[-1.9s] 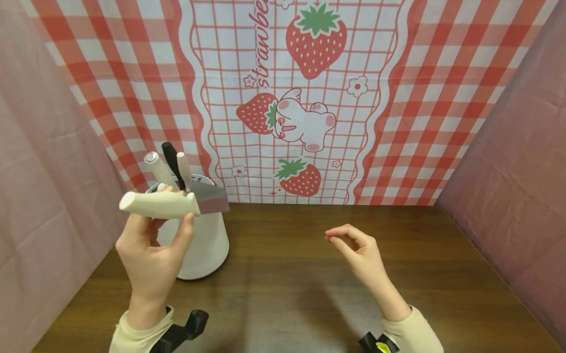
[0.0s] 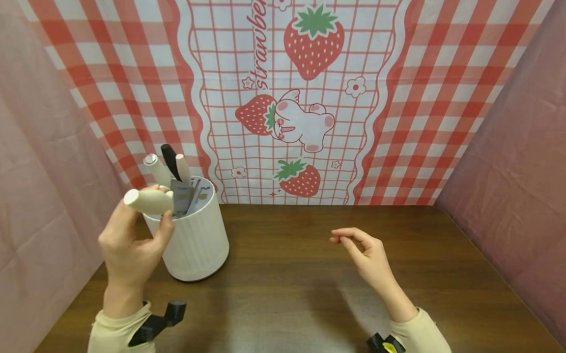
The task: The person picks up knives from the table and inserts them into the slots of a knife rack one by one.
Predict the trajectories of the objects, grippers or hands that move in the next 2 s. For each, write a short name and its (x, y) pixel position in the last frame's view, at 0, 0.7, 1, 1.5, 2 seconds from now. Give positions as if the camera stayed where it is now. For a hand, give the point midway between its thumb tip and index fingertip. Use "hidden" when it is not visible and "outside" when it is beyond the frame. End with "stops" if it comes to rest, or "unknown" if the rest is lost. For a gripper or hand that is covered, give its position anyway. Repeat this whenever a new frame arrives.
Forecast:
cleaver with cream handle: (162, 201) (164, 199) (167, 197) (172, 196) (176, 190)

